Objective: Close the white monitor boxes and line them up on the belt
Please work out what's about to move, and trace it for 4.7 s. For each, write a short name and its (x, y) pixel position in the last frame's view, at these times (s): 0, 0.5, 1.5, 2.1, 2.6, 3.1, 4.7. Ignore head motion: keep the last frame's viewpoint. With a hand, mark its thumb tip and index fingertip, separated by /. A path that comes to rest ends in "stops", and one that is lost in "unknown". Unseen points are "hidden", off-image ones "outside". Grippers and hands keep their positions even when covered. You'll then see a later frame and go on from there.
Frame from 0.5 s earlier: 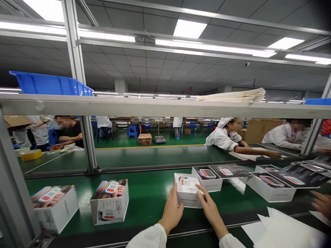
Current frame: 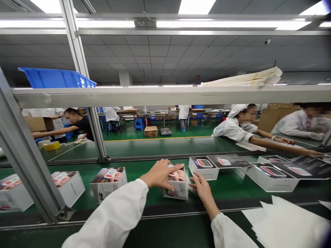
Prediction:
white monitor box: (176, 183) (147, 185) (126, 179) stops
white monitor box: (203, 167) (199, 168) (177, 179) (153, 184) (136, 181) stops
white monitor box: (272, 178) (272, 178) (272, 178) (272, 178) (233, 176) (204, 175) (149, 181)
white monitor box: hidden hidden hidden hidden (248, 170) (248, 170) (214, 171)
left hand: (176, 190)/(184, 165) (156, 183)/(160, 164) (173, 188)/(180, 163) (154, 185)/(161, 166) (166, 185)/(169, 168) (190, 183)/(192, 164) (176, 184)/(178, 164)
right hand: (196, 175)/(195, 173) (209, 165)/(207, 167) (184, 169)/(179, 169) (236, 173)/(239, 169) (240, 173)/(240, 175) (211, 180)/(207, 173) (227, 170)/(223, 165)

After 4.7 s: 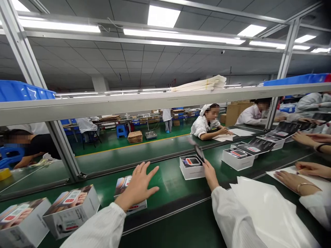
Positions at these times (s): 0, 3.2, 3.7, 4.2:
white monitor box: hidden (202, 169) (195, 172) (177, 175)
right hand: (203, 164)/(200, 160) (187, 178)/(184, 176) (209, 166)/(207, 169) (187, 176)/(185, 169)

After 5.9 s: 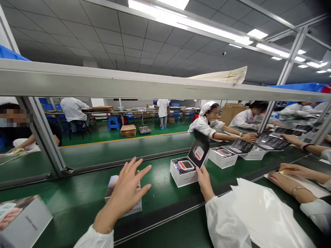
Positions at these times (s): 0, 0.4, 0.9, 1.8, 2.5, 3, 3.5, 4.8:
white monitor box: (185, 172) (171, 177) (166, 190) (127, 190) (127, 190) (127, 190) hidden hidden
white monitor box: (222, 158) (222, 158) (222, 158) (222, 158) (196, 165) (167, 180) (167, 177) (139, 194)
left hand: (147, 183)/(151, 168) (175, 197)/(169, 172) (172, 206)/(177, 181) (160, 209)/(168, 182) (149, 196)/(155, 176) (161, 182)/(166, 162) (154, 188)/(156, 168) (141, 193)/(147, 171)
right hand: (197, 167)/(195, 164) (186, 177)/(184, 170) (174, 179)/(171, 178) (167, 183)/(163, 188) (207, 159)/(207, 163) (184, 178)/(181, 169) (175, 176)/(172, 170) (169, 187)/(166, 187)

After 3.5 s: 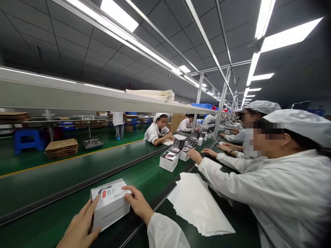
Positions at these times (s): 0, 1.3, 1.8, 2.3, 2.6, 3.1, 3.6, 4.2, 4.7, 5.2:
white monitor box: (110, 203) outside outside stops
white monitor box: (169, 162) (169, 162) (169, 162) (139, 181) (100, 207) (105, 206) (94, 221) outside outside outside
white monitor box: hidden (165, 165) (165, 165) (165, 165) (165, 165) (165, 165) (165, 165) (165, 165) (144, 182) (106, 203)
left hand: (96, 225)/(100, 195) (67, 247)/(82, 206) (77, 238)/(87, 202) (85, 230)/(93, 198) (97, 215)/(97, 186) (104, 225)/(108, 196) (99, 237)/(110, 198) outside/(85, 207) (94, 220)/(101, 194) (107, 221)/(103, 196)
right hand: (124, 196)/(121, 190) (117, 213)/(114, 215) (167, 163)/(168, 164) unknown

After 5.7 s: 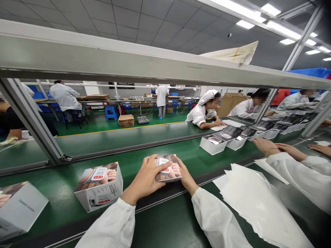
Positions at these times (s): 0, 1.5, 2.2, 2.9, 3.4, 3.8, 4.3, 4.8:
white monitor box: (168, 169) (34, 210) stops
white monitor box: (213, 144) (213, 144) (213, 144) (184, 152) (178, 155) (172, 158) (174, 171) (157, 181)
white monitor box: (236, 142) (236, 142) (236, 142) (236, 142) (236, 142) (236, 142) (236, 142) (199, 152)
left hand: (162, 183)/(172, 163) (149, 175)/(155, 159) (149, 175)/(154, 159) (151, 178)/(156, 159) (151, 168)/(152, 151) (167, 171)/(165, 153) (165, 178)/(172, 153) (148, 180)/(154, 156)
right hand: (174, 161)/(172, 157) (169, 166)/(166, 167) (169, 167)/(166, 167) (199, 145)/(200, 149) unknown

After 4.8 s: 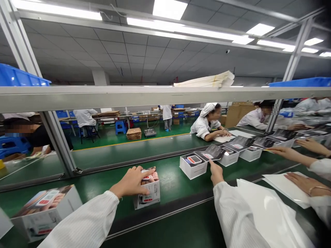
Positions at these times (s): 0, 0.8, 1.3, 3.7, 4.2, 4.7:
white monitor box: (146, 189) (31, 221) stops
white monitor box: (193, 165) (179, 169) (160, 185) (86, 206) stops
white monitor box: (228, 156) (228, 156) (228, 156) (228, 156) (228, 156) (167, 168)
left hand: (149, 193)/(155, 169) (182, 184)/(179, 165) (167, 190)/(172, 165) unknown
right hand: (210, 158)/(210, 162) (193, 167)/(190, 165) (173, 173)/(170, 172) unknown

